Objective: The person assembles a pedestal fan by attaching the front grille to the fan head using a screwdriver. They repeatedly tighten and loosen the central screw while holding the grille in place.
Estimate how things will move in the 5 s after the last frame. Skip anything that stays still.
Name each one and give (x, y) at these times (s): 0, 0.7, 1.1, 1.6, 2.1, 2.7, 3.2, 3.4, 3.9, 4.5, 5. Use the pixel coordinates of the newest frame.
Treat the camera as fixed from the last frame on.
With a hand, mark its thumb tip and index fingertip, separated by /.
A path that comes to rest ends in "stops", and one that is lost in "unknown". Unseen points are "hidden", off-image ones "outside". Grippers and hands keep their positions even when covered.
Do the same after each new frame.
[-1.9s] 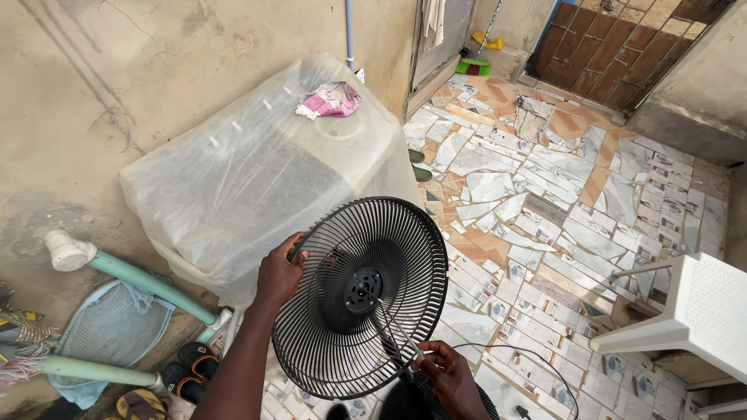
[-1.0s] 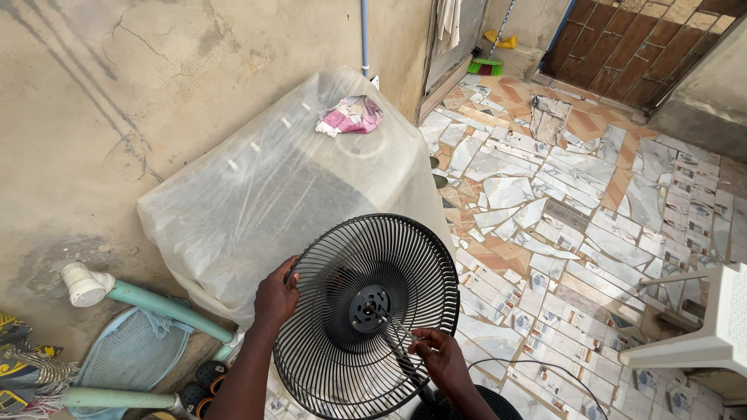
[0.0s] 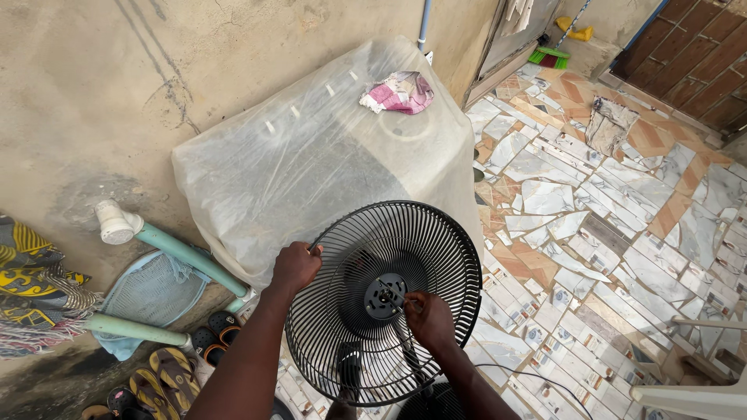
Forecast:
right hand: (406, 303)/(406, 296) (407, 302)/(407, 297) (405, 293)/(398, 306) (402, 300)/(403, 315) (402, 305)/(400, 301) (409, 296)/(404, 308) (404, 283)/(404, 291) (410, 278)/(412, 288) (411, 295)/(419, 299) stops

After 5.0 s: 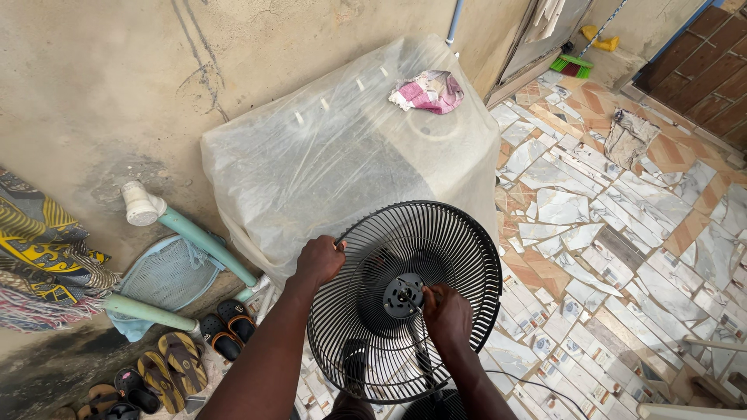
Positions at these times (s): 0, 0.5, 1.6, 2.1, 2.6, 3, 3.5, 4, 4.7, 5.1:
right hand: (426, 291)/(428, 299) (425, 289)/(427, 303) (414, 289)/(411, 293) (423, 285)/(421, 295) (422, 287)/(424, 301) (423, 294)/(419, 282) (419, 290)/(422, 287) (420, 293)/(421, 292) (420, 294)/(420, 307) (416, 290)/(416, 300)

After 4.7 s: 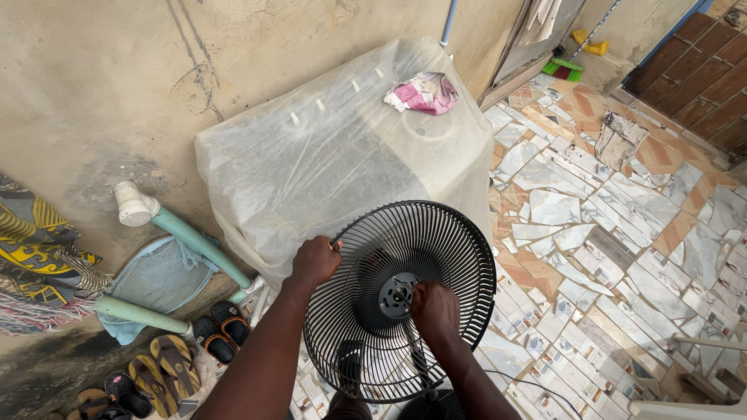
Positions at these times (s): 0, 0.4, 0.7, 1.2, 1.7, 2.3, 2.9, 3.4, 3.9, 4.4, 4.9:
thin screwdriver: (406, 286) (406, 285) (409, 288) (426, 293) (401, 273) (396, 269) stops
right hand: (418, 292)/(418, 305) (414, 288)/(414, 298) (419, 295)/(415, 286) (434, 298)/(437, 288) (401, 296)/(407, 294) (398, 290)/(396, 290) (397, 287)/(398, 294) (395, 287)/(396, 300) (399, 290)/(400, 291) stops

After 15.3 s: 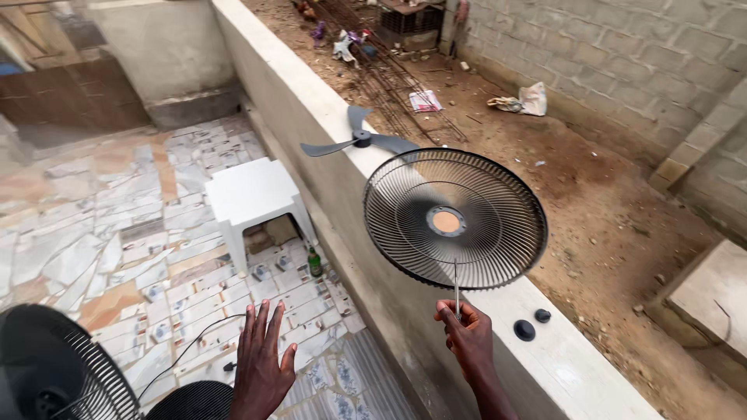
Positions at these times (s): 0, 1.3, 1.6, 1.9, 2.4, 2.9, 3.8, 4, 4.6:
black pedestal fan with rear grille: (53, 376) outside outside outside outside outside outside stops
thin screwdriver: (456, 294) (157, 333) (152, 332) (148, 315) (158, 331) (121, 370) (99, 385) stops
left hand: (295, 346)/(281, 304) (34, 402)/outside (24, 361)/(0, 382) (11, 336)/outside outside outside outside outside outside
right hand: (441, 306)/(438, 308) (155, 350)/(162, 358) (146, 344)/(154, 347) (142, 329)/(151, 324) (164, 336)/(167, 334) (124, 380)/(126, 386) (107, 388)/(110, 393) (104, 389)/(108, 394) (112, 389)/(119, 399)

